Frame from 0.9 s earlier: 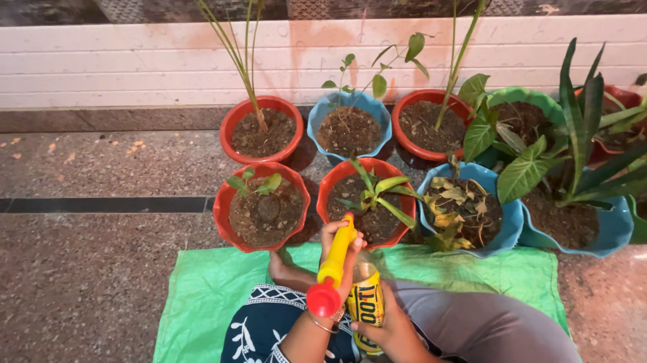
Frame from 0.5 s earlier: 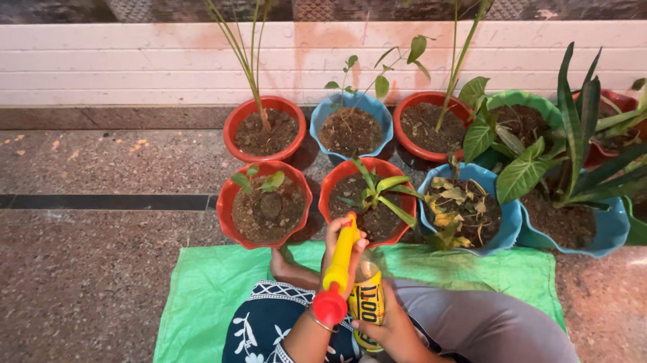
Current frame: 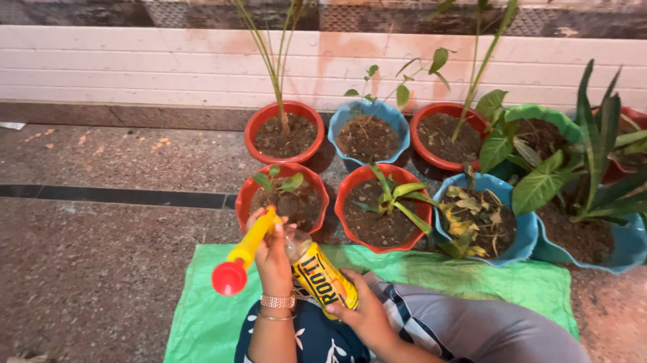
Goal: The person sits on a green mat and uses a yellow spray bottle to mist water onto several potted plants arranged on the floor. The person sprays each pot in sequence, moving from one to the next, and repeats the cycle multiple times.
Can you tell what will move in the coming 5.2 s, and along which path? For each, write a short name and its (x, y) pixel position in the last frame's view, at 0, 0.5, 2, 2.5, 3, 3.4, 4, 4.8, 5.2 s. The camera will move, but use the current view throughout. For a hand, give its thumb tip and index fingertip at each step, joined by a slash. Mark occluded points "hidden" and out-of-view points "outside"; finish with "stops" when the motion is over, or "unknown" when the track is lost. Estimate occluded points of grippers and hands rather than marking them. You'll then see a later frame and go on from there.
yellow Frooti spray bottle with red-knobbed pump: (303, 257) (317, 258) (321, 227) (352, 224) (358, 227) (366, 230) (385, 242) (385, 258) (391, 273)
left hand: (277, 224)/(267, 210) (295, 222)/(283, 210) (302, 199)/(288, 186) (339, 192)/(322, 169) (350, 194)/(339, 177) (361, 194)/(350, 178) (376, 207)/(368, 188) (379, 219)/(371, 200) (395, 233)/(390, 214)
right hand: (331, 309)/(345, 273) (340, 305)/(351, 278) (338, 279)/(348, 240) (362, 286)/(382, 250) (358, 286)/(379, 253) (363, 286)/(383, 254) (382, 302)/(403, 265) (380, 331)/(396, 293) (373, 342)/(385, 295)

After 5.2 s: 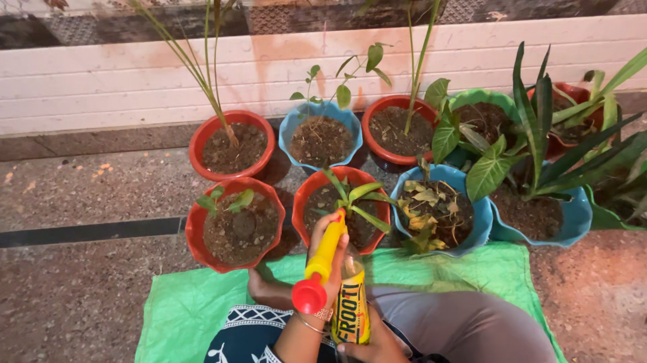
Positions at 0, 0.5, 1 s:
yellow Frooti spray bottle with red-knobbed pump: (349, 277) (351, 277) (373, 258)
left hand: (345, 238)/(337, 220) (350, 240)/(342, 220) (379, 229)/(363, 196)
right hand: (341, 348)/(350, 298) (344, 346)/(352, 301) (361, 325)/(380, 277)

